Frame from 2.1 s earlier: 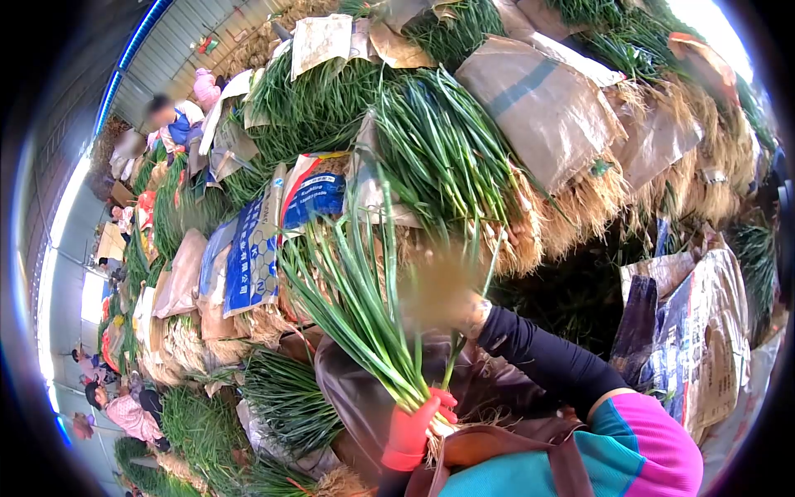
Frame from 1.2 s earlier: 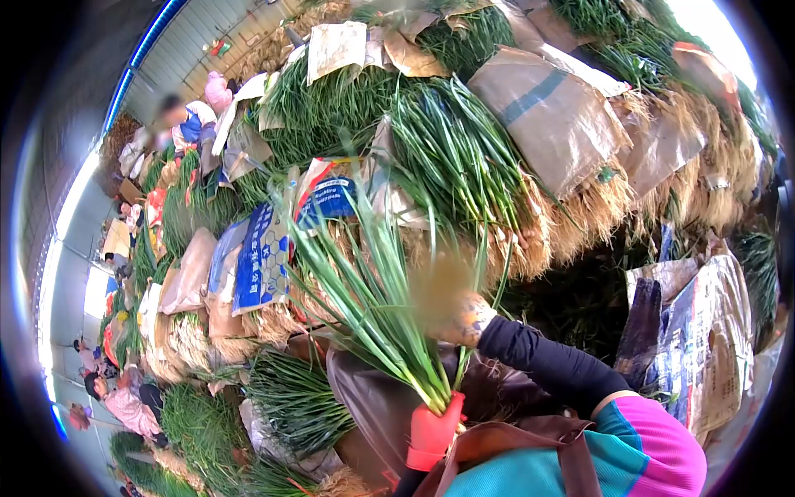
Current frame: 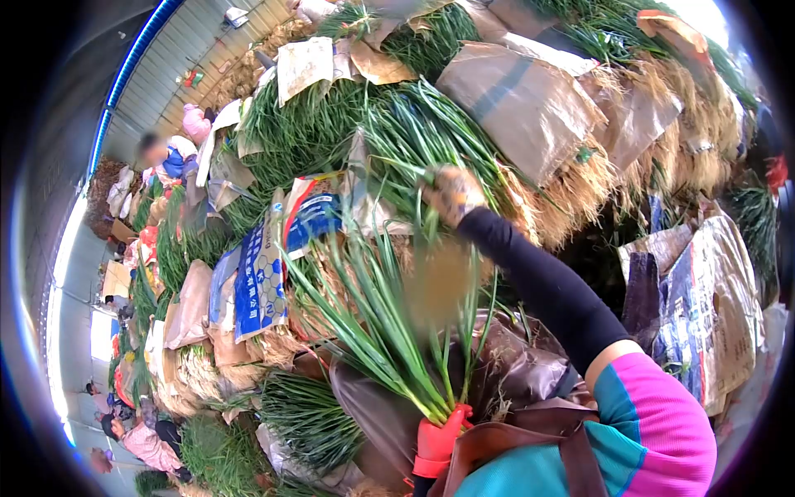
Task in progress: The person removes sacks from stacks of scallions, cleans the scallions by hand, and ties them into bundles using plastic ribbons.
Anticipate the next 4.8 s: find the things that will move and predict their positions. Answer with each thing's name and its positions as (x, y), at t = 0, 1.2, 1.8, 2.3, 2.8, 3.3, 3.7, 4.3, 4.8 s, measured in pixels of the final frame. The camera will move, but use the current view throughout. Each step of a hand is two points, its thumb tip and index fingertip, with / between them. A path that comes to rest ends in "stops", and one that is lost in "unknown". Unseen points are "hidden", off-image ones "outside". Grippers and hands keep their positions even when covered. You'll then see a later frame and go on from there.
bunch of scallions: (404, 354) (427, 279) (384, 282) (405, 297) (409, 296) (413, 296) (410, 295) (405, 300) (406, 290)
left hand: (459, 410)/(465, 407) (458, 291)/(475, 283) (408, 306)/(417, 289) (438, 314)/(449, 307) (465, 319)/(464, 306) (454, 317)/(462, 309) (441, 323)/(454, 314) (442, 323)/(451, 315) (473, 313)/(475, 308)
right hand: (418, 180)/(421, 180) (507, 312)/(496, 299) (469, 286)/(478, 282) (440, 289)/(444, 281) (444, 271)/(462, 261) (483, 270)/(478, 271) (456, 283)/(454, 279) (505, 245)/(497, 254) (432, 253)/(436, 242)

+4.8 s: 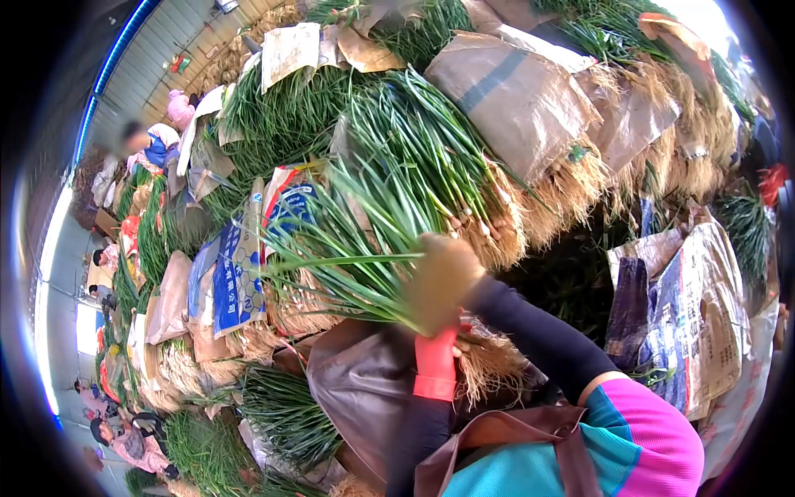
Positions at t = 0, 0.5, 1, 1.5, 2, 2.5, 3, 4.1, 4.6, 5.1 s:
bunch of scallions: (385, 292) (359, 308) (381, 295) (379, 297) (366, 298) (366, 300) (376, 298) (362, 290) (380, 294) (379, 294)
left hand: (456, 317)/(458, 312) (382, 331)/(380, 296) (415, 315)/(426, 297) (416, 317)/(424, 305) (390, 341)/(399, 324) (388, 340)/(397, 317) (411, 321)/(406, 287) (386, 338)/(390, 302) (405, 320)/(415, 305) (405, 323)/(413, 306)
right hand: (413, 255)/(418, 243) (525, 300)/(528, 296) (439, 294)/(445, 280) (445, 272)/(442, 271) (408, 302)/(403, 313) (404, 301)/(385, 304) (525, 317)/(528, 313) (452, 238)/(458, 236) (431, 282)/(434, 270) (464, 307)/(459, 299)

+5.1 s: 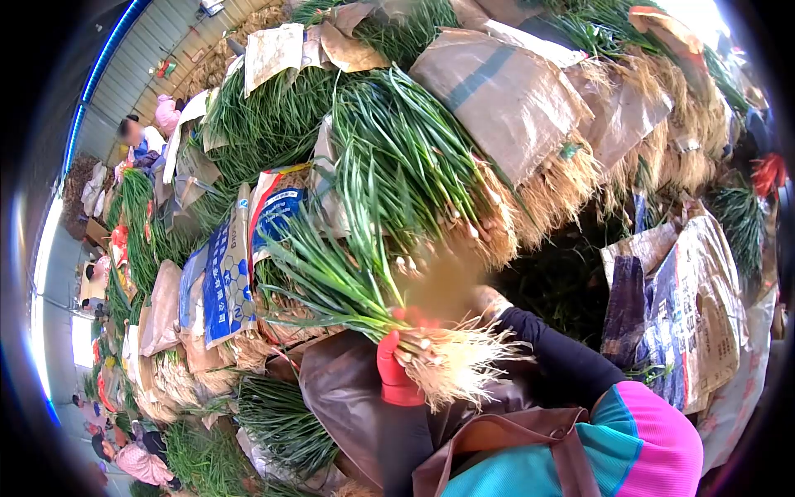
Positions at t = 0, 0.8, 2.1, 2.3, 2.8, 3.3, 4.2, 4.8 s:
bunch of scallions: (366, 304) (380, 304) (384, 301) (385, 307) (354, 312) (368, 307) (366, 307) (377, 311)
left hand: (395, 334)/(403, 316) (403, 328)/(416, 303) (404, 327)/(429, 314) (402, 331)/(417, 309) (372, 366)/(375, 313) (389, 338)/(401, 312) (402, 337)/(422, 321) (420, 353)/(429, 335)
right hand: (455, 311)/(451, 303) (431, 307)/(428, 290) (463, 299)/(459, 283) (469, 307)/(462, 286) (428, 299)/(433, 293) (418, 296)/(417, 282) (430, 258)/(423, 253) (460, 226)/(455, 231)

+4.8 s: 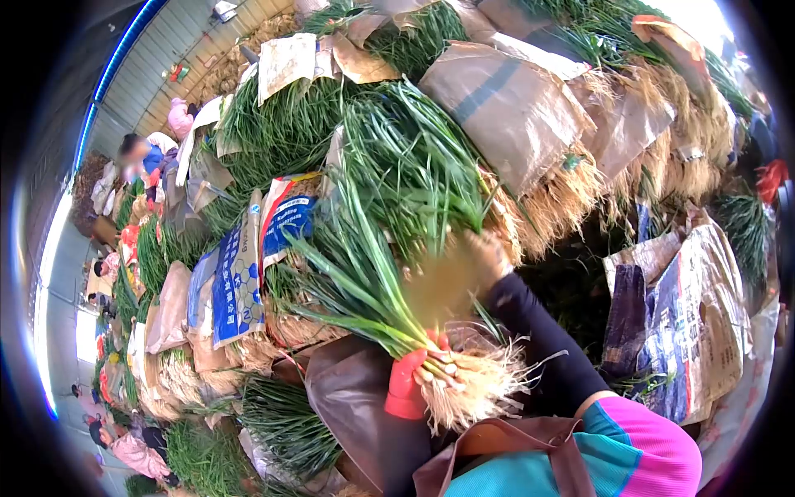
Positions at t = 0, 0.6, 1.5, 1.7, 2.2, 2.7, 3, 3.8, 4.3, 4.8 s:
bunch of scallions: (383, 313) (347, 283) (419, 284) (410, 282) (411, 283) (400, 291) (406, 299) (378, 313) (378, 316) (411, 312)
left hand: (423, 355)/(433, 338) (377, 332)/(387, 279) (442, 318)/(449, 288) (426, 315)/(439, 283) (431, 324)/(454, 300) (410, 346)/(434, 314) (421, 356)/(446, 327) (391, 367)/(411, 325) (392, 369)/(414, 322) (437, 345)/(460, 341)
right hand: (464, 234)/(460, 239) (500, 211)/(513, 216) (502, 289)/(505, 279) (497, 248)/(503, 245) (470, 260)/(462, 268) (453, 270)/(449, 267) (482, 211)/(471, 216) (436, 305)/(431, 294) (426, 330)/(418, 324) (452, 312)/(452, 295)

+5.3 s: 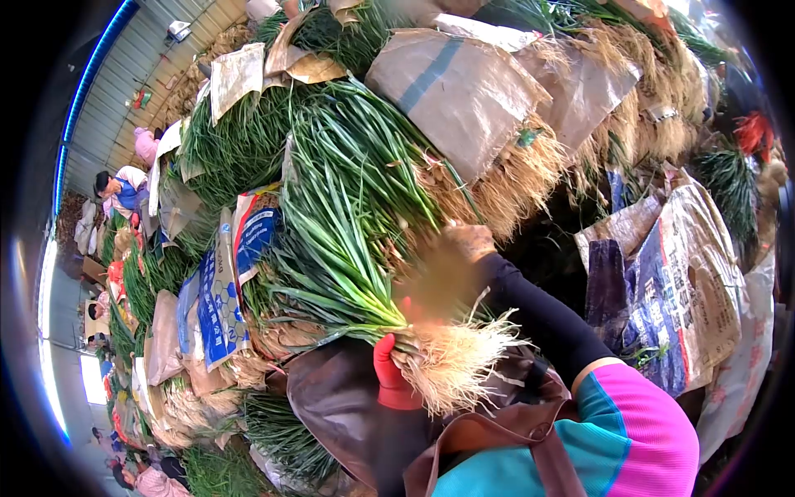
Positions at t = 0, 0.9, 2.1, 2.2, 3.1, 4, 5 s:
bunch of scallions: (366, 304) (370, 302) (344, 320) (329, 321) (358, 319) (361, 311) (344, 322)
left hand: (379, 338)/(398, 305) (409, 337)/(420, 315) (383, 362)/(397, 322) (374, 359)/(380, 313) (381, 357)/(405, 315) (395, 341)/(406, 305) (374, 358)/(384, 311)
right hand: (446, 243)/(456, 246) (434, 326)/(435, 329) (442, 176)/(438, 180) (437, 233)/(444, 229) (406, 267)/(403, 266) (456, 289)/(459, 270) (449, 261)/(450, 252)

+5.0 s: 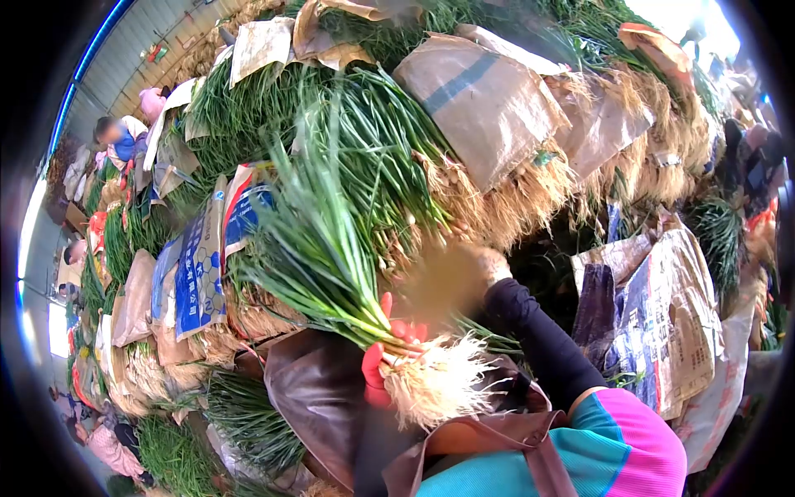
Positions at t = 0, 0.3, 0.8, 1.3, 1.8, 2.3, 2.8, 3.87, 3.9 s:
bunch of scallions: (348, 304) (347, 308) (355, 312) (352, 309) (341, 306) (367, 297) (362, 297) (331, 306) (327, 309)
left hand: (377, 345)/(389, 299) (378, 346)/(403, 318) (372, 353)/(400, 315) (369, 350)/(383, 308) (368, 350)/(376, 302) (396, 337)/(416, 313) (381, 342)/(394, 297) (353, 368)/(389, 333) (352, 369)/(387, 333)
right hand: (453, 262)/(455, 254) (436, 235)/(439, 234) (387, 293)/(376, 296) (391, 295)/(388, 288) (442, 277)/(445, 278) (416, 295)/(421, 288) (443, 257)/(447, 251) (400, 302)/(390, 276) (400, 287)/(390, 265)

